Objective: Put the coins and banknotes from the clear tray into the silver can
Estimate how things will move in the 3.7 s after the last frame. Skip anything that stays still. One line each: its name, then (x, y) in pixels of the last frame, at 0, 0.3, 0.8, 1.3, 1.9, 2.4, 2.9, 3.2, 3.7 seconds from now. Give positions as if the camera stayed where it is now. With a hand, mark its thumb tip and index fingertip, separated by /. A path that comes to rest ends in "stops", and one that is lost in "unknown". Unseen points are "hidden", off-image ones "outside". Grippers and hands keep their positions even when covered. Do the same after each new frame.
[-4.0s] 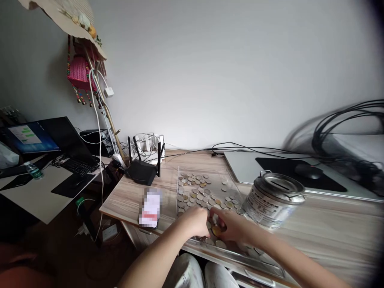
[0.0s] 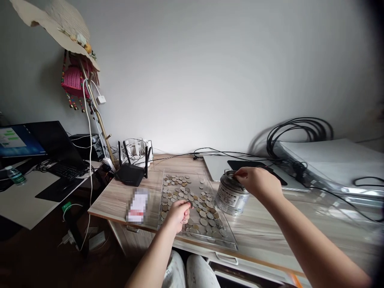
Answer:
handful of coins: (188, 206) (190, 206) (183, 214) (178, 205) (182, 207) (180, 208) stops
left hand: (193, 203)/(191, 208) (193, 202)/(191, 207) (187, 200)/(192, 204) (179, 199)/(181, 196) (184, 199)/(189, 197) (178, 197)/(186, 196) (174, 195)/(185, 197) stops
right hand: (237, 176)/(238, 177) (207, 190)/(204, 188) (222, 178)/(220, 176) (235, 174)/(234, 171) (195, 206)/(191, 208) (239, 177)/(237, 178) (186, 210)/(181, 210) (223, 176)/(218, 176) (225, 176)/(221, 173)

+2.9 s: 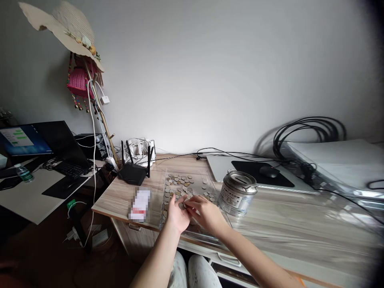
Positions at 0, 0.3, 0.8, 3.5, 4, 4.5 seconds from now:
left hand: (175, 194)/(187, 196) (176, 194)/(186, 194) (175, 194)/(186, 193) (195, 235)/(196, 233) (187, 205)/(186, 201) (185, 206)/(186, 200)
right hand: (188, 209)/(182, 209) (225, 176)/(220, 176) (227, 176)/(224, 173) (203, 236)/(197, 232) (198, 214)/(201, 216) (221, 182)/(218, 182)

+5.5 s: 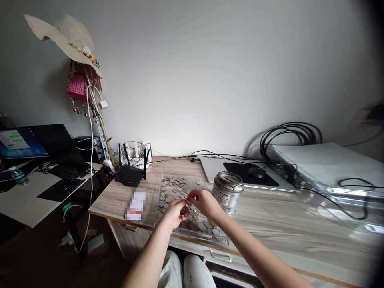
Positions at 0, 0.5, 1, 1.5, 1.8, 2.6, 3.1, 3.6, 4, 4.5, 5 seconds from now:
handful of coins: (182, 212) (184, 212) (181, 209) (183, 209) (182, 210) (175, 208) (176, 210) (177, 212) (176, 212) hidden hidden
left hand: (186, 202)/(188, 203) (187, 206)/(188, 205) (187, 200)/(187, 203) (183, 210)/(185, 199) (186, 203)/(186, 203) (170, 193)/(180, 194) (170, 192)/(182, 194) (171, 193)/(183, 194) (169, 193)/(182, 194) (164, 190)/(179, 188) (177, 193)/(187, 196)
right hand: (191, 198)/(189, 200) (230, 177)/(229, 178) (186, 201)/(184, 202) (231, 177)/(229, 178) (219, 176)/(215, 172) (230, 175)/(229, 175) (186, 209)/(178, 208) (223, 175)/(221, 174) (231, 177)/(227, 178) (178, 216)/(173, 214) (229, 175)/(231, 179)

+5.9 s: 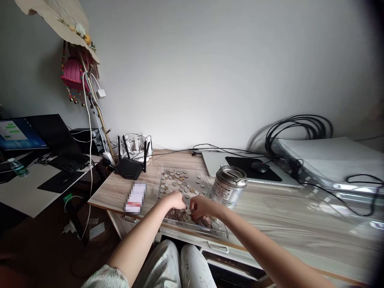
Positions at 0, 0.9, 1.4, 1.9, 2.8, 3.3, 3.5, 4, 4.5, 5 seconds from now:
handful of coins: hidden hidden (186, 197) (186, 199) (186, 204) (187, 202) (186, 202) (186, 205) (186, 207) (187, 204)
left hand: (184, 210)/(184, 208) (187, 224)/(188, 223) (185, 196)/(186, 193) unknown
right hand: (196, 219)/(192, 211) (199, 227)/(196, 227) (191, 193)/(194, 196) (182, 192)/(183, 198) (230, 169)/(233, 172) unknown

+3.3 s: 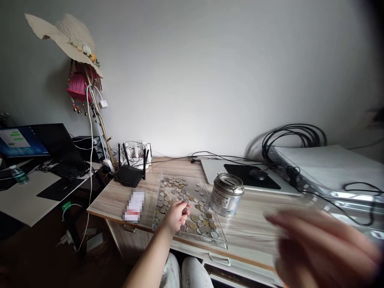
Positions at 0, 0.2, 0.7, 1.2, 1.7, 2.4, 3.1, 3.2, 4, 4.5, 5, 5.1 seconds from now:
left hand: (188, 201)/(190, 207) (188, 201)/(190, 208) (188, 200)/(190, 204) (189, 209)/(191, 206) (189, 202)/(192, 207) (192, 207)/(191, 210) (190, 205)/(192, 207) (189, 208)/(192, 206) (187, 202)/(188, 206) (187, 207)/(186, 203) (185, 199)/(186, 204) (184, 198)/(185, 204)

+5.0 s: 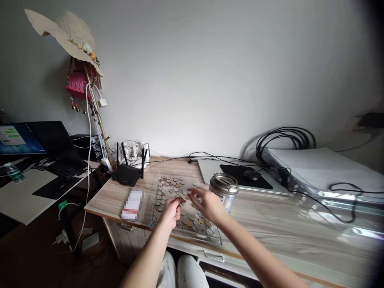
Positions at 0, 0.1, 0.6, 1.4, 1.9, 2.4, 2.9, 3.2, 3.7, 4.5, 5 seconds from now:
left hand: (183, 196)/(184, 202) (182, 196)/(182, 201) (178, 197)/(181, 200) (168, 190)/(180, 189) (169, 193)/(179, 192) (167, 192)/(178, 189) (166, 192)/(177, 189) stops
right hand: (192, 194)/(188, 191) (184, 200)/(180, 197) (217, 174)/(216, 174) (182, 206)/(176, 204) (223, 175)/(223, 178) (191, 196)/(185, 195) (208, 181)/(206, 183) (227, 176)/(227, 180) (178, 209)/(172, 208) (226, 178)/(225, 179) (176, 216)/(172, 217)

